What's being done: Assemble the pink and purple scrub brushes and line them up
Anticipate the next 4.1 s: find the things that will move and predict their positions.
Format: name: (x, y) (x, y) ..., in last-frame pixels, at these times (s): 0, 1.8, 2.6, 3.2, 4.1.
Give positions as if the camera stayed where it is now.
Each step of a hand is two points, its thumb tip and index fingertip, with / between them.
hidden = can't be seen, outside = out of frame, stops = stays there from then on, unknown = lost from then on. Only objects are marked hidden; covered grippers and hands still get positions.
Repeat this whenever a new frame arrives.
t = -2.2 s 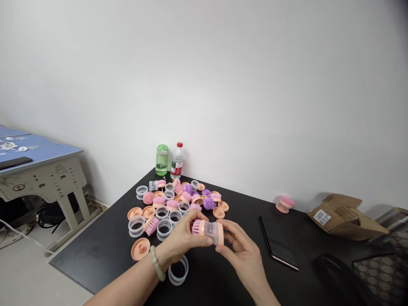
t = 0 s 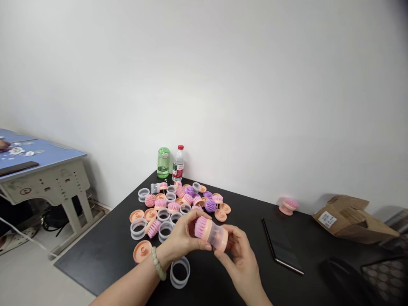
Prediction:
pink scrub brush: (211, 233) (290, 207) (283, 204) (278, 202) (278, 202)
pink brush head: (197, 208) (197, 208) (197, 208) (197, 208) (197, 217)
left hand: (217, 252)/(210, 221) (210, 240)/(213, 218) (214, 236)/(213, 218) (200, 220)/(199, 202) (186, 202)/(182, 193)
right hand: (217, 247)/(223, 229) (283, 207)/(289, 210) unknown

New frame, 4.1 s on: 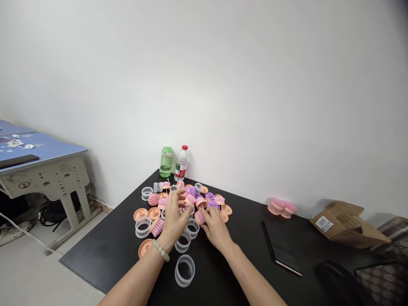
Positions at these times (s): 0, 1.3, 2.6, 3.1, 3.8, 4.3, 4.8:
pink brush head: (200, 217) (232, 240) (238, 244) (238, 240) (235, 242) (229, 243) (211, 227)
clear plastic brush body: (192, 228) (218, 235) (221, 240) (221, 235) (219, 237) (212, 241) (209, 238)
left hand: (192, 203)/(188, 193) (223, 242)/(220, 223) (226, 247)/(224, 233) (223, 236)/(222, 227) (224, 243)/(222, 227) (214, 252)/(224, 238) (211, 240)/(214, 219)
right hand: (206, 224)/(197, 209) (222, 245)/(227, 227) (224, 246)/(229, 234) (229, 237)/(227, 233) (224, 247)/(227, 234) (220, 249)/(224, 234) (228, 227)/(229, 216)

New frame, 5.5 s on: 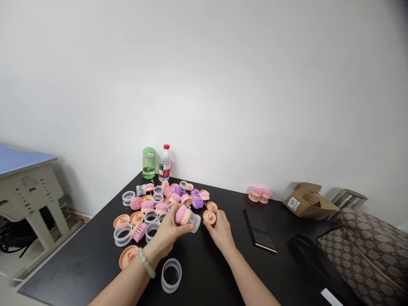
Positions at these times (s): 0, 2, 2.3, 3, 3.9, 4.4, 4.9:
pink brush head: (183, 216) (193, 234) (193, 235) (185, 225) (195, 239) (195, 232) (196, 236)
clear plastic brush body: (194, 222) (205, 243) (205, 243) (197, 229) (208, 244) (208, 237) (209, 236)
peach round cap: (209, 218) (218, 254) (216, 253) (204, 231) (214, 244) (216, 239) (216, 235)
left hand: (197, 225)/(188, 206) (209, 259)/(204, 223) (209, 257)/(204, 225) (204, 239)/(192, 216) (209, 256)/(206, 234) (207, 246)/(203, 224) (210, 252)/(207, 229)

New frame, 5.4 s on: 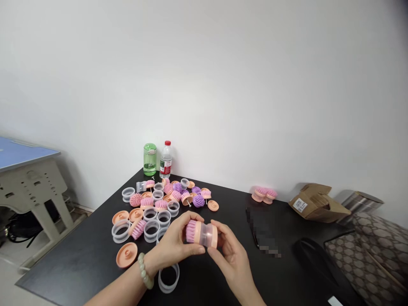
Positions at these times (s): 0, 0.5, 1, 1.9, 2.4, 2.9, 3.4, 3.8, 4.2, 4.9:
pink brush head: (194, 232) (198, 230) (206, 229) (217, 239) (224, 240) (222, 253) (228, 239) (225, 235) stops
clear plastic brush body: (206, 235) (207, 239) (201, 242) (206, 234) (209, 235) (203, 239) (210, 235) (207, 235) (205, 236) (210, 235)
peach round cap: (214, 237) (212, 241) (199, 250) (198, 231) (200, 230) (200, 232) (200, 234) (199, 235) (198, 236) (202, 236)
left hand: (209, 252)/(203, 223) (208, 252)/(199, 213) (209, 248)/(198, 224) (207, 245)/(201, 222) (206, 236)/(203, 225) (200, 221)/(200, 233) (206, 245)/(204, 224) (206, 245)/(203, 230) (207, 251)/(201, 228) (210, 252)/(202, 227)
right hand: (209, 244)/(211, 223) (204, 247)/(203, 227) (196, 252)/(197, 242) (211, 242)/(212, 224) (209, 245)/(211, 226) (205, 250)/(206, 234) (210, 243)/(213, 225) (211, 237)/(218, 219) (209, 237)/(214, 219) (214, 232)/(217, 219)

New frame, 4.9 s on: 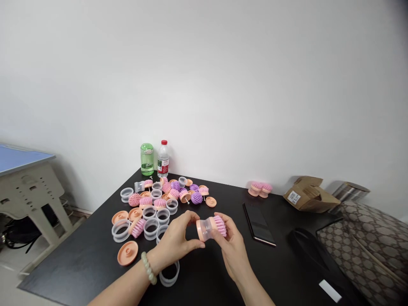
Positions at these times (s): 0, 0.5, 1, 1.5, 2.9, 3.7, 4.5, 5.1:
pink brush head: (219, 226) (215, 227) (214, 228) (217, 230) (245, 184) stops
clear plastic brush body: (207, 229) (203, 232) (202, 233) (204, 231) hidden (240, 188) stops
peach round cap: (200, 230) (198, 233) (196, 235) (197, 232) (241, 189) stops
purple brush head: (196, 198) (196, 198) (196, 198) (196, 198) (196, 198) (196, 198) (207, 220) (215, 222)
clear plastic brush body: (162, 234) (162, 234) (162, 234) (162, 234) (162, 234) (162, 234) (164, 239) (189, 220)
left hand: (208, 246)/(201, 223) (206, 245)/(199, 228) (208, 246)/(200, 230) (208, 245)/(201, 225) (191, 233)/(198, 212) (175, 204)/(173, 192) (159, 244)/(174, 235) (193, 222)/(193, 209)
right hand: (211, 227)/(214, 215) (207, 231)/(212, 216) (207, 235)/(211, 217) (209, 235)/(213, 217) (243, 183)/(247, 179) (205, 209)/(201, 201) (203, 225)/(204, 215) (210, 226)/(213, 212)

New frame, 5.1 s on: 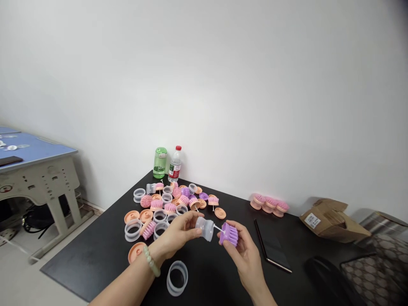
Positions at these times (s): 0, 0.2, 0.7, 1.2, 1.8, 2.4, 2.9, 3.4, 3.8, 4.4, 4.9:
purple brush head: (229, 235) (223, 238) (222, 240) (221, 243) (219, 244) (219, 245) (225, 243) (223, 240) (224, 239) (219, 241) (214, 244)
clear plastic brush body: (205, 229) (207, 232) (209, 235) (207, 237) (205, 239) (205, 239) (212, 238) (210, 233) (212, 233) (206, 238) (204, 243)
left hand: (208, 231)/(207, 218) (211, 235)/(209, 221) (212, 236)/(209, 227) (209, 223)/(200, 236) (207, 218)/(203, 239) (207, 219)/(205, 241) (215, 256)/(209, 230) (207, 222)/(208, 230) (212, 238)/(211, 219) (210, 227)/(209, 229) (206, 256)/(212, 236)
right hand: (223, 239)/(226, 224) (217, 243)/(221, 227) (215, 245)/(218, 228) (214, 249)/(216, 232) (217, 249)/(214, 239) (217, 250)/(213, 239) (217, 245)/(219, 234) (215, 245)/(219, 230) (216, 243)/(223, 226) (212, 248)/(220, 226) (208, 250)/(215, 227)

